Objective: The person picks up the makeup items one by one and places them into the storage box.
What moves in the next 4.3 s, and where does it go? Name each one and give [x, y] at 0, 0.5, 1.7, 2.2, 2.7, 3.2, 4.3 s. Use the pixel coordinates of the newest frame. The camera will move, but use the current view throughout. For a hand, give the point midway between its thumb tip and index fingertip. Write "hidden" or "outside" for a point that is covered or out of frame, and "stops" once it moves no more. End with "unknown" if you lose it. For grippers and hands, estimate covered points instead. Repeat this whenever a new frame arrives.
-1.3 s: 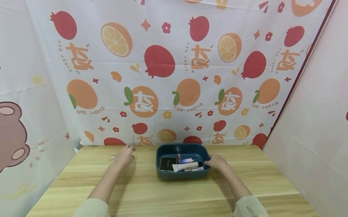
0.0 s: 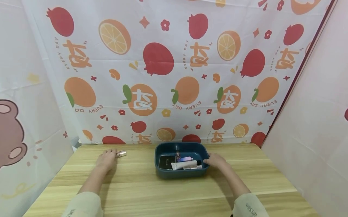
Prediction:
clear and gold cosmetic tube: [120, 154] [118, 156] [127, 152] [132, 151] [136, 150] [139, 149] [149, 147]
left hand: [104, 156] [104, 158] [115, 154] [119, 153] [123, 152] [126, 151] [136, 147]

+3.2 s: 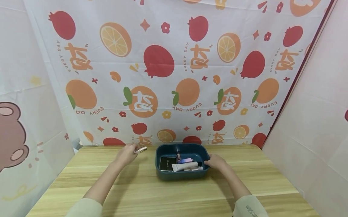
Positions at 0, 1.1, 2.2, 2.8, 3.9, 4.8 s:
clear and gold cosmetic tube: [140, 151] [150, 148] [166, 150] [170, 151] [175, 153] hidden
left hand: [127, 152] [137, 149] [153, 152] [158, 153] [163, 155] unknown

